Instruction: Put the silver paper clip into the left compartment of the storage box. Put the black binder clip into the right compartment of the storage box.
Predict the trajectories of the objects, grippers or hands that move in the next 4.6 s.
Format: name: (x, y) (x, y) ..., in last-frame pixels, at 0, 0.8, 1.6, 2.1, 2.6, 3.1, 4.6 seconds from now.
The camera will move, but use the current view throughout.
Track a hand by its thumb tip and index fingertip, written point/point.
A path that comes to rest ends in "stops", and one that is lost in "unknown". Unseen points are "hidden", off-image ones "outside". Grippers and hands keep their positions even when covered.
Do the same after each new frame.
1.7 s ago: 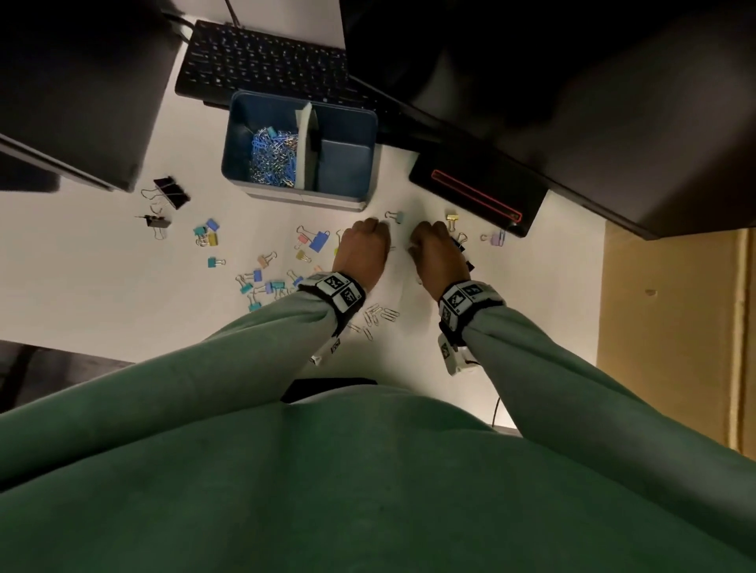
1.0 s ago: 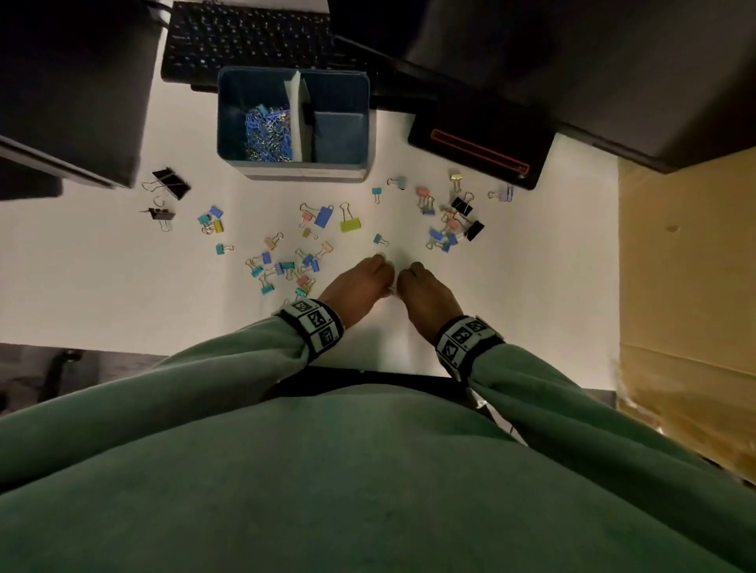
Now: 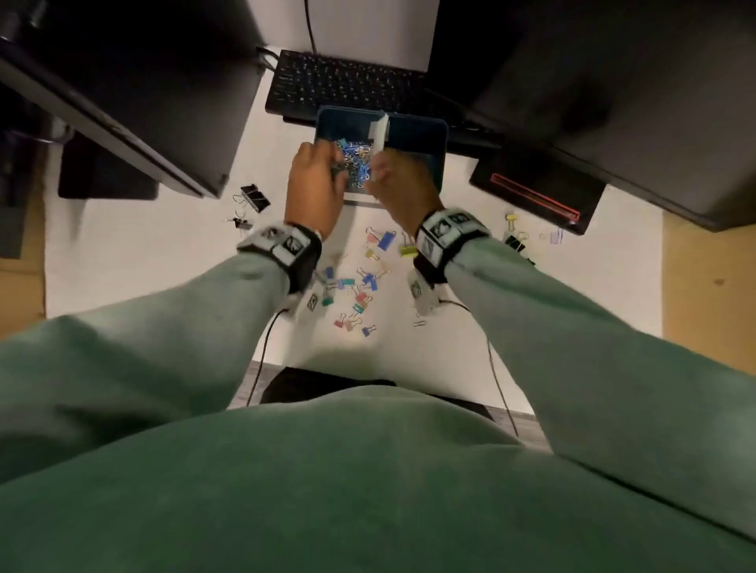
black binder clip: (525, 266) (525, 266) (494, 257) (475, 251) (465, 277) (465, 277) hidden
black binder clip: (514, 242) (514, 242) hidden hidden (440, 254) stops
left hand: (337, 179)/(338, 164) (411, 328)/(411, 318) (374, 181)/(382, 167) (458, 261)/(473, 236) (433, 294)/(461, 272) (408, 284)/(420, 256) (273, 201)/(250, 173)
right hand: (370, 187)/(374, 179) (448, 317)/(455, 321) (440, 163)/(435, 160) (490, 278)/(485, 251) (505, 273)/(494, 244) (542, 236)/(544, 240) (465, 171)/(463, 159)

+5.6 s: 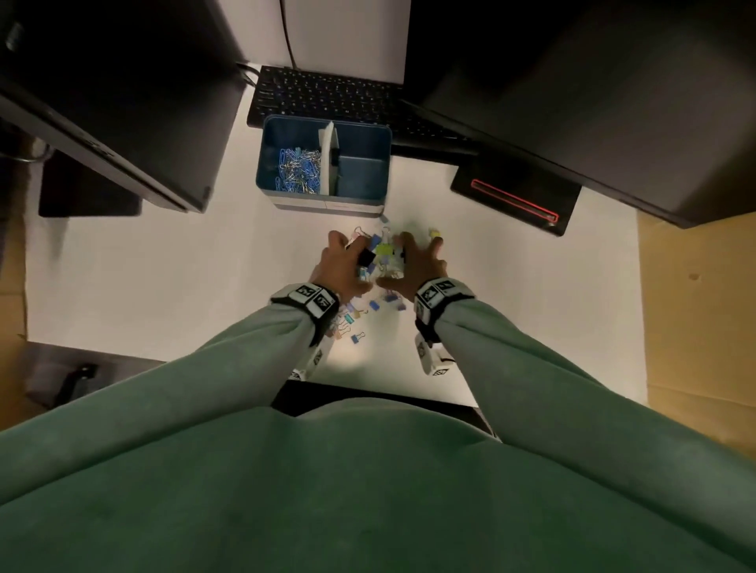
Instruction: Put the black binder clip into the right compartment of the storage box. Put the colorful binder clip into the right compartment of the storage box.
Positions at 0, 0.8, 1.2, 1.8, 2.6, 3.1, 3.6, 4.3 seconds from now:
large black binder clip: (366, 256) (354, 157) (360, 161) stops
lime green binder clip: (384, 249) (387, 241) (387, 241) (416, 262) (355, 194) stops
bunch of colorful binder clips: (360, 307) (373, 267) (373, 267) (373, 267) (373, 267) (378, 277) (381, 287) (376, 295)
left hand: (368, 292)/(368, 248) (368, 178)/(363, 146) (356, 289)/(375, 227) (372, 267)/(375, 253) (330, 345)/(320, 281) (366, 295)/(365, 277) (356, 212)/(351, 210) (372, 327)/(376, 280)
right hand: (378, 282)/(403, 242) (370, 160)/(367, 148) (404, 287)/(423, 215) (408, 273)/(412, 254) (414, 322)/(426, 259) (392, 296)/(390, 270) (397, 217)/(398, 211) (396, 324)/(390, 279)

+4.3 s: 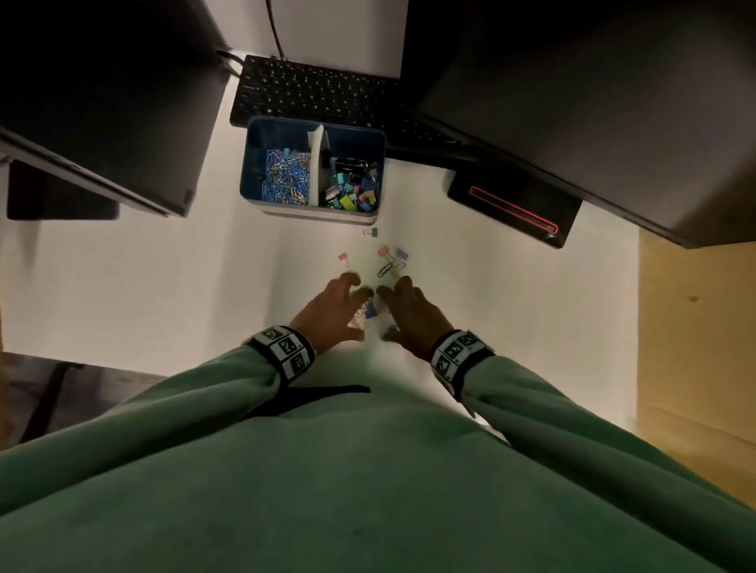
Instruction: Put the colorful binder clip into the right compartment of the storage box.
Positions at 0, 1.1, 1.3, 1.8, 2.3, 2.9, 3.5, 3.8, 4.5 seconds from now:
pink binder clip: (384, 252) (384, 252) (381, 239) (374, 202) (365, 156) hidden hidden hidden hidden
bunch of colorful binder clips: (367, 311) (367, 305) (367, 305) (367, 305) (367, 305) (354, 306) (337, 290) (344, 176) (352, 186)
left hand: (363, 341)/(367, 292) (342, 198)/(344, 178) (347, 273)/(357, 251) (357, 251)/(359, 256) (367, 253)/(383, 239) (346, 327)/(352, 288) (343, 301)/(343, 293) (343, 189)/(342, 171) (363, 304)/(360, 298)
right hand: (387, 338)/(383, 291) (396, 203)/(392, 182) (402, 289)/(386, 244) (427, 289)/(422, 282) (372, 167)/(371, 159) (371, 331)/(366, 287) (394, 291)/(394, 287) (359, 181)/(362, 174) (400, 283)/(409, 286)

